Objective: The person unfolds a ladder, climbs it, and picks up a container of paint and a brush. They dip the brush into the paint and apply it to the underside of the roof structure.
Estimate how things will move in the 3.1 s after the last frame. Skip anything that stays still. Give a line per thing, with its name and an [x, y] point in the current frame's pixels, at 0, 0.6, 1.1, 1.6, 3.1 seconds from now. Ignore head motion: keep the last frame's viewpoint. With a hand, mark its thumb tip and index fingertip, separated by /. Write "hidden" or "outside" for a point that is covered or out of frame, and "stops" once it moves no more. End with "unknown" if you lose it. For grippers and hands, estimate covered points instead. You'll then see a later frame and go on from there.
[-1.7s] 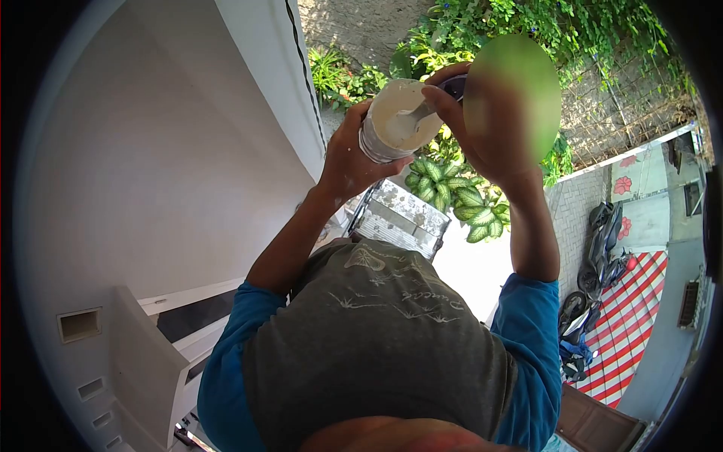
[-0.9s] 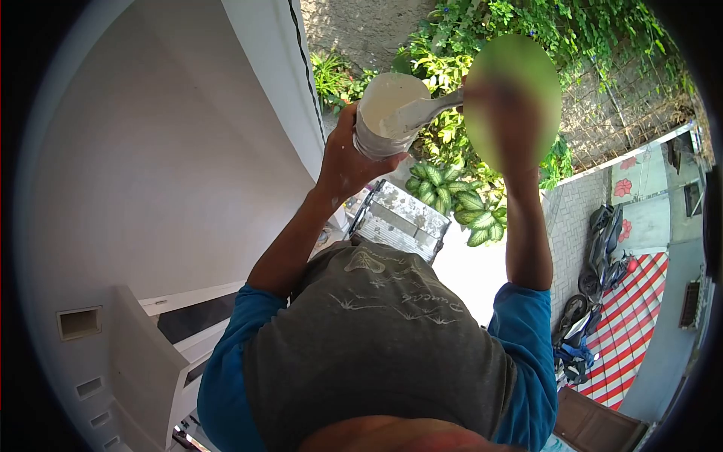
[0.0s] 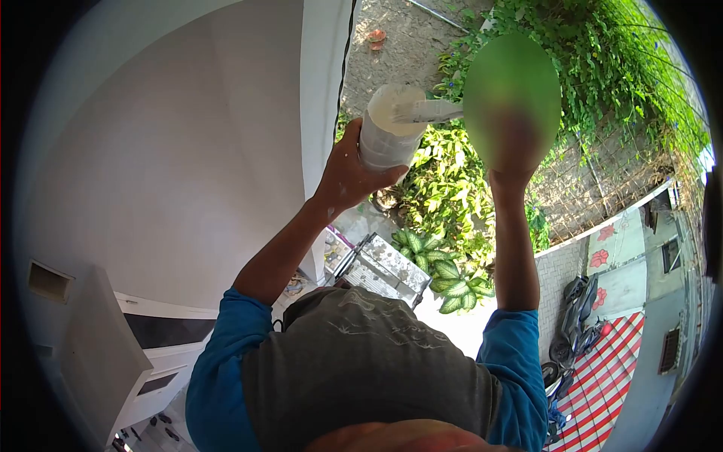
white plastic paint container: [392, 127] [391, 124] [436, 88] [472, 137] [432, 113]
paintbrush with purple handle: [445, 111] [466, 91] [530, 63] [538, 129] [514, 88]
left hand: [403, 173]/[378, 124] [404, 158]/[383, 117] [446, 119]/[427, 84] [476, 176]/[461, 129] [441, 148]/[425, 111]
right hand: [498, 105]/[497, 101] [494, 71]/[493, 80] [580, 66]/[571, 71] [564, 122]/[570, 119] [549, 115]/[539, 110]

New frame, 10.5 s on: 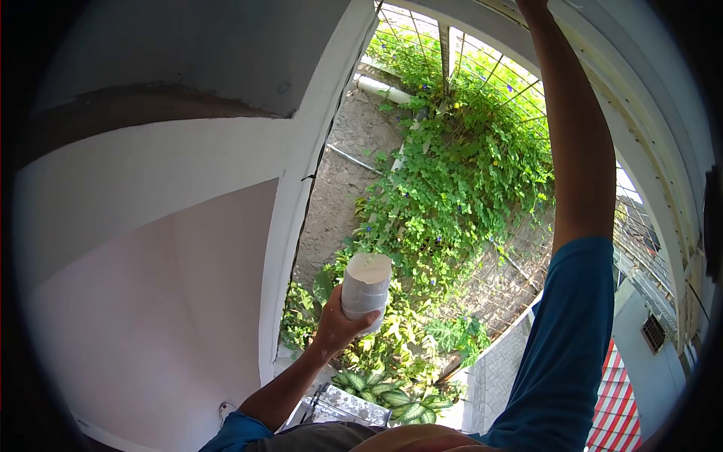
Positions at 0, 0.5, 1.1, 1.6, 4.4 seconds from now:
white plastic paint container: [366, 289] [372, 289] [371, 291] [354, 288] [334, 319]
left hand: [376, 315]/[358, 287] [383, 315]/[364, 288] [381, 317]/[363, 290] [365, 315]/[344, 286] [354, 349]/[320, 317]

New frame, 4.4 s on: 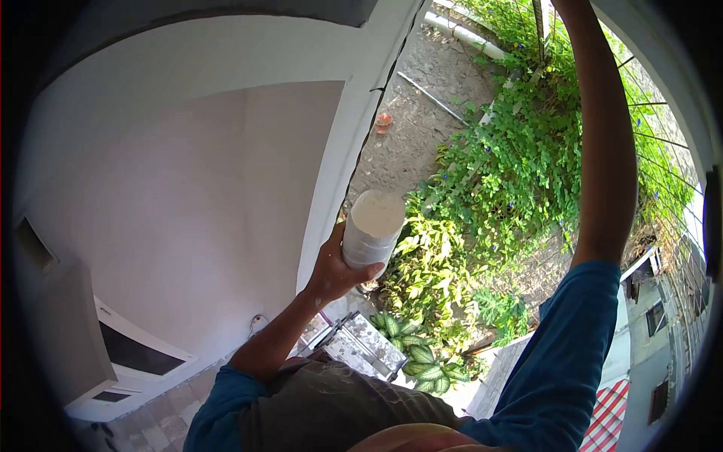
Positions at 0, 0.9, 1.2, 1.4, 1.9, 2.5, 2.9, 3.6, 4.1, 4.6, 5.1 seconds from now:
white plastic paint container: [373, 231] [398, 292] [404, 290] [406, 286] [407, 281] [410, 277] stops
left hand: [383, 267]/[361, 226] [393, 323]/[388, 274] [400, 321]/[399, 271] [402, 318]/[399, 268] [402, 310]/[399, 263] [404, 308]/[402, 260] [407, 305]/[405, 260] stops
right hand: outside [434, 270]/[436, 263] [429, 278]/[432, 270] [429, 277]/[432, 269] [438, 267]/[441, 259] stops

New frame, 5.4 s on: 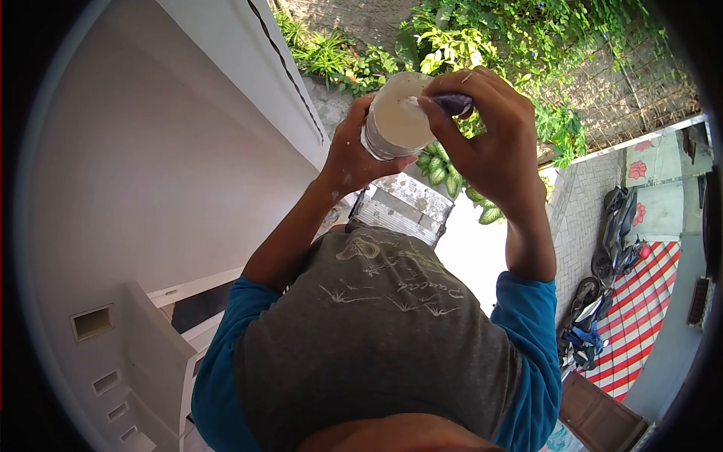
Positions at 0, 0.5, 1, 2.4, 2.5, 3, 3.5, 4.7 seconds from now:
white plastic paint container: [400, 115] [399, 114] [401, 113] [349, 92] [339, 89] [303, 59] hidden [278, 74]
paintbrush with purple handle: [433, 104] [435, 102] [436, 104] [431, 43] [423, 24] hidden hidden hidden
left hand: [412, 163]/[386, 99] [411, 160]/[383, 95] [413, 161]/[386, 98] [373, 138]/[332, 86] [367, 134]/[324, 86] [333, 108]/[289, 62] unknown
right hand: [422, 105]/[434, 91] [422, 103]/[433, 89] [425, 105]/[434, 89] [480, 32]/[471, 30] [477, 14]/[469, 13] unknown

